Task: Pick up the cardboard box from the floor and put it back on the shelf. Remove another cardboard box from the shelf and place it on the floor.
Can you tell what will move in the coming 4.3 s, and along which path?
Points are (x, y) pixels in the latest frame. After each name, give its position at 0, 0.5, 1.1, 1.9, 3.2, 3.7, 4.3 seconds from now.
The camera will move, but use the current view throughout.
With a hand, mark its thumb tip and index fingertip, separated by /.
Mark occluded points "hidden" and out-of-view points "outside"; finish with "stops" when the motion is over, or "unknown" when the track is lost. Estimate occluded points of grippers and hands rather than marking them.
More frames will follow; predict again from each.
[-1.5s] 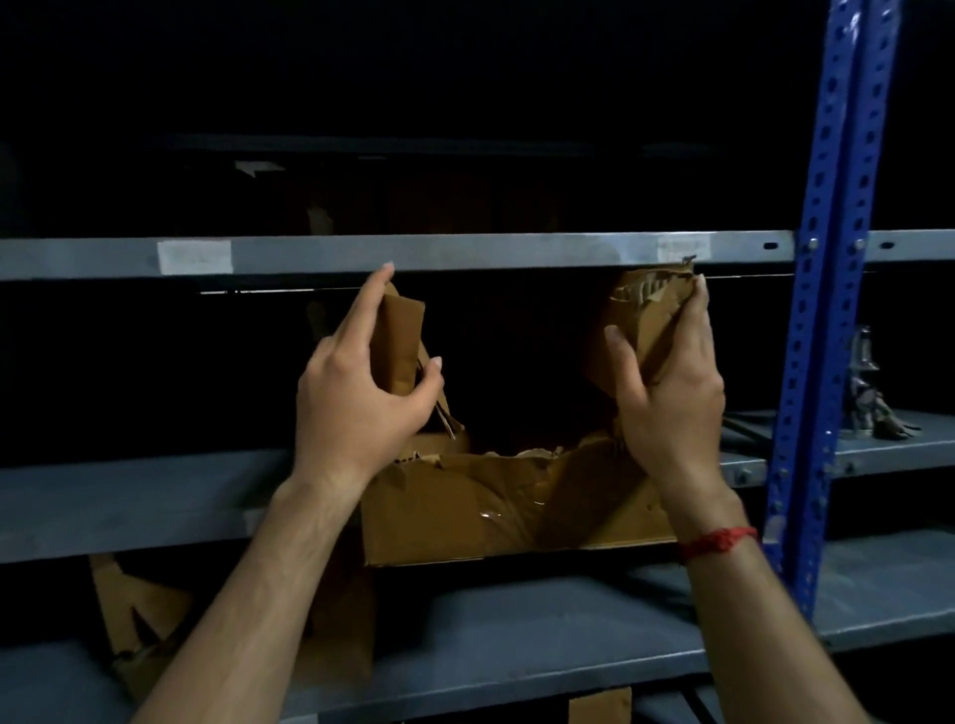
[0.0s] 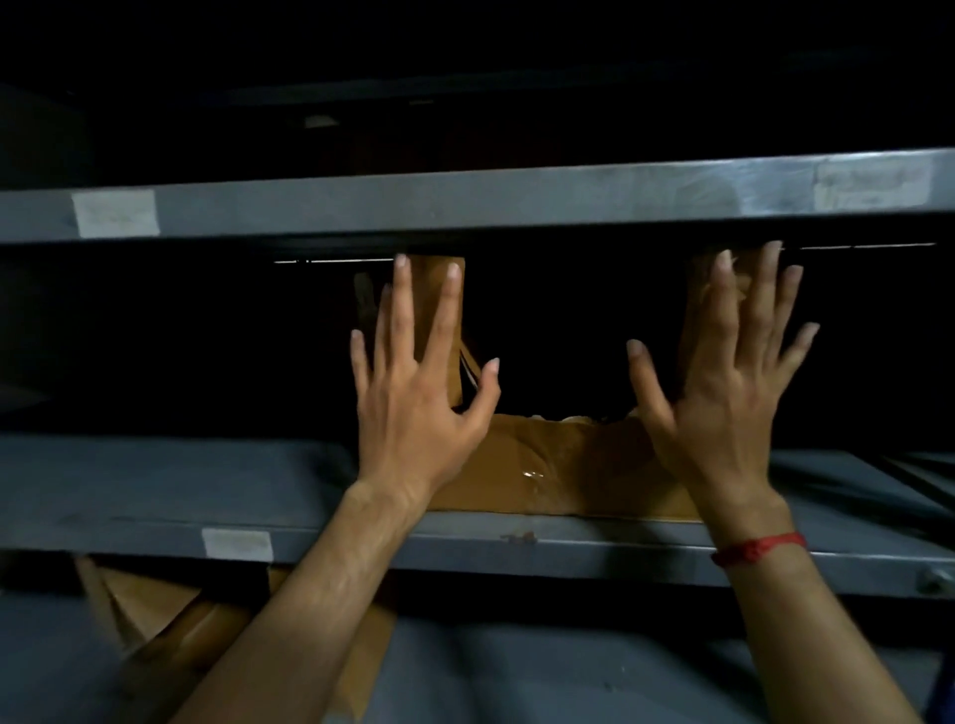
large torn cardboard box: (567, 411) (334, 428) stops
narrow open cardboard box: (216, 634) (216, 634) (216, 634) (203, 641) (203, 669) outside outside
left hand: (498, 363)/(445, 267) (251, 427)/(176, 321) outside (103, 571)/(68, 564) (123, 577)/(98, 581) outside outside
right hand: (635, 335)/(731, 257) (425, 361)/(470, 289) (4, 470)/(69, 395) (247, 596)/(300, 587) (224, 574)/(289, 582) (143, 672)/(189, 662) outside

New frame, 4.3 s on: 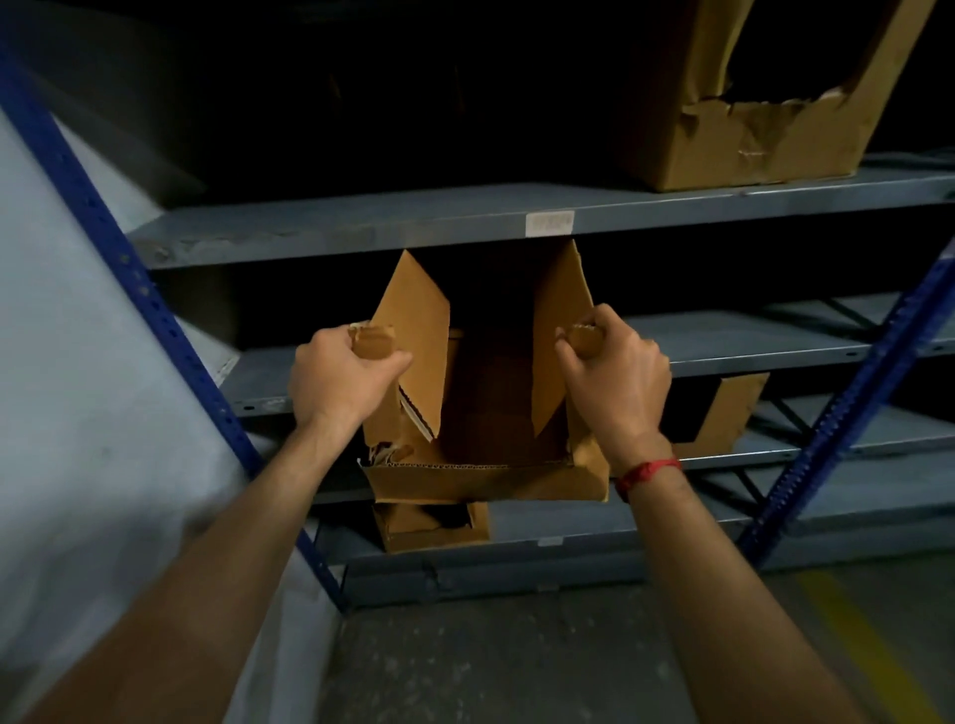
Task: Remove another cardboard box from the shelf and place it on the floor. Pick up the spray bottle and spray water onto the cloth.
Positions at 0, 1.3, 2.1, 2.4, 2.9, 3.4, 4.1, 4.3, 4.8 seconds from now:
narrow open cardboard box: (485, 403) (582, 677) (739, 660) (778, 627) (800, 623) (799, 625) (825, 611) stops
left hand: (404, 346)/(386, 343) (508, 600)/(465, 577) (721, 581)/(708, 573) (748, 561)/(742, 553) (743, 576)/(741, 565) (718, 587)/(722, 574) (738, 569)/(731, 539) (777, 526)/(779, 499) (867, 334)/(875, 295)
right hand: (562, 329)/(580, 332) outside (880, 686)/(899, 693) (880, 650)/(890, 663) (813, 641)/(825, 655) (743, 654)/(752, 666) (756, 605)/(777, 603) (804, 539)/(817, 531) (915, 340)/(940, 316)

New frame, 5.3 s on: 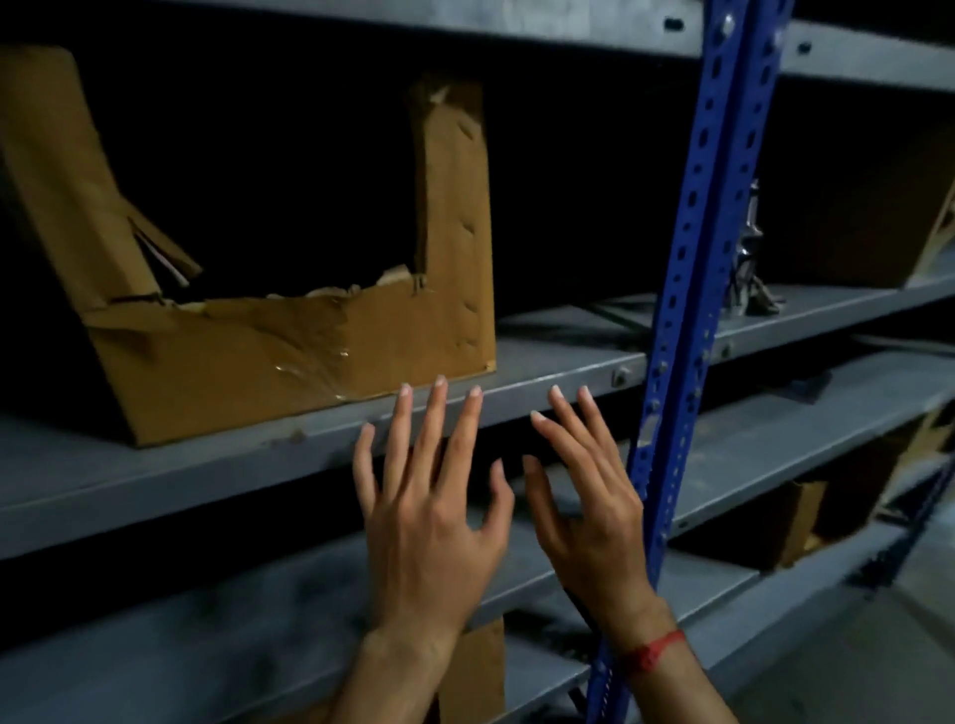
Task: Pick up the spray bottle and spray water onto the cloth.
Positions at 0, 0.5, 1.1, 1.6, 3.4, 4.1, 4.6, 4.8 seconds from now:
clear spray bottle with black trigger: (745, 254) (745, 254) (745, 254) (717, 257) (821, 374) (791, 407) stops
crumpled grey cloth: (762, 297) (762, 297) (757, 301) (752, 304) (607, 310) (591, 330) (607, 330) (612, 337)
left hand: (491, 470)/(462, 393) (461, 355)/(410, 275) (755, 288)/(751, 227) (782, 303)/(748, 252) (606, 217)/(659, 220) (593, 248)/(615, 245) (628, 245)/(619, 246) (638, 250)/(619, 258)
right hand: (526, 463)/(539, 412) (479, 340)/(490, 285) (778, 258)/(786, 233) (732, 205)/(745, 178) (915, 205)/(837, 232) (843, 299)/(790, 360) (839, 300)/(778, 344) (831, 298)/(784, 356)

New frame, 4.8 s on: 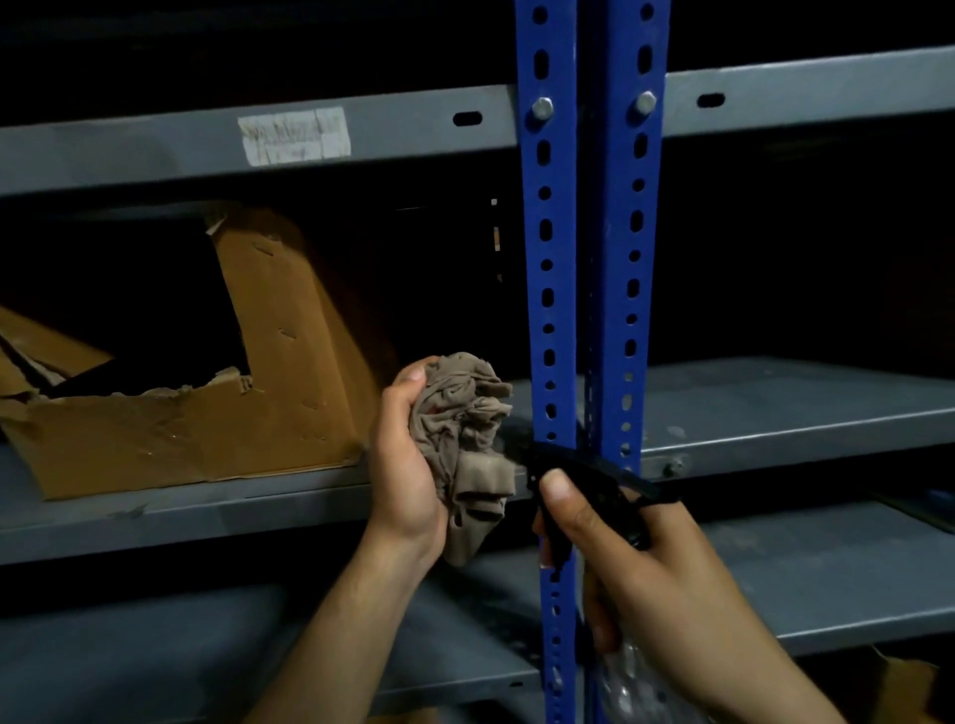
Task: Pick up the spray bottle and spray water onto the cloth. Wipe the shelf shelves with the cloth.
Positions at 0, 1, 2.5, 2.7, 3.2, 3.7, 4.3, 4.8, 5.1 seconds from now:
clear spray bottle with black trigger: (624, 594) (670, 343) (686, 375) stops
crumpled grey cloth: (461, 448) (477, 410) (507, 512) (528, 508) (550, 633) (517, 683) (540, 545) (548, 665) (485, 681)
left hand: (413, 372)/(457, 363) (423, 342)/(476, 330) (468, 642)/(459, 612) (461, 679)/(453, 644) (459, 677)/(443, 655) (459, 675)/(449, 645) (448, 672)/(445, 651) (462, 678)/(446, 652) (435, 689)/(450, 654)
right hand: (556, 481)/(544, 536) (655, 233)/(661, 245) (509, 508)/(526, 489) (504, 518)/(533, 512) (547, 637)/(554, 617) (514, 705)/(530, 657) (533, 542)/(570, 511) (547, 713)/(526, 652) outside/(453, 675)

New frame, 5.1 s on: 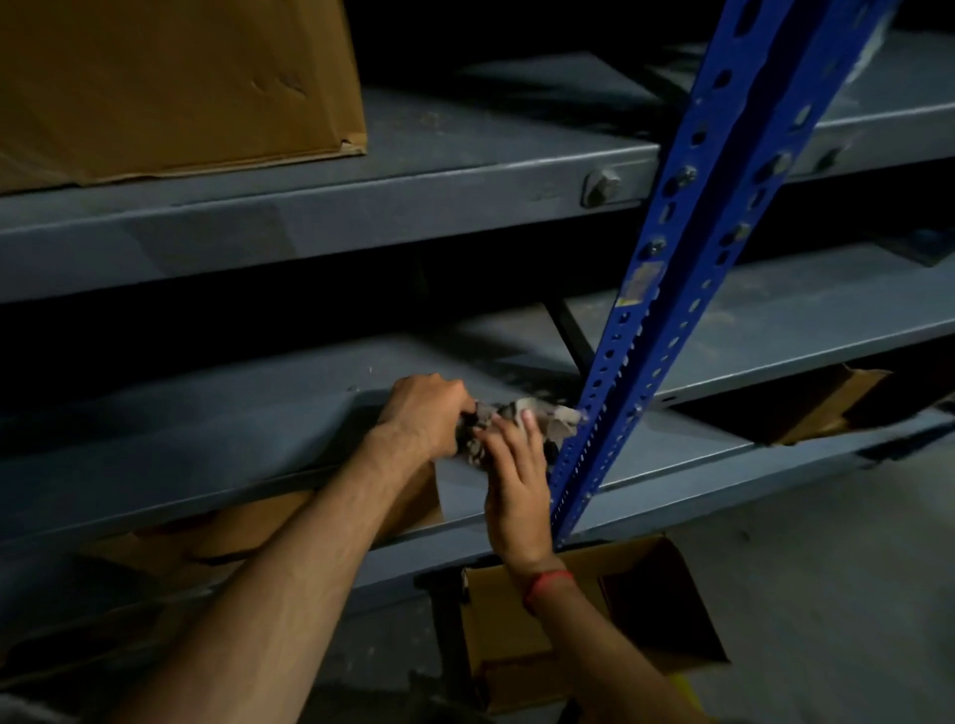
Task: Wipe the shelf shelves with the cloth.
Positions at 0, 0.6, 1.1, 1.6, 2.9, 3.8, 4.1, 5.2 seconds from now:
crumpled grey cloth: (515, 425) (505, 409) (456, 416) (463, 414) (458, 421) (600, 398) (567, 416) (402, 447)
left hand: (464, 438)/(472, 408) (443, 446)/(457, 398) (400, 439)/(412, 417) (398, 433)/(412, 415) (402, 437)/(406, 411) (406, 433)/(408, 414) (405, 434)/(408, 414) (211, 495)/(217, 468)
right hand: (504, 468)/(482, 424) (495, 468)/(479, 424) (410, 471)/(417, 432) (444, 469)/(432, 424) (446, 455)/(426, 424) (579, 407)/(592, 380) (565, 456)/(558, 415) (395, 469)/(411, 426)

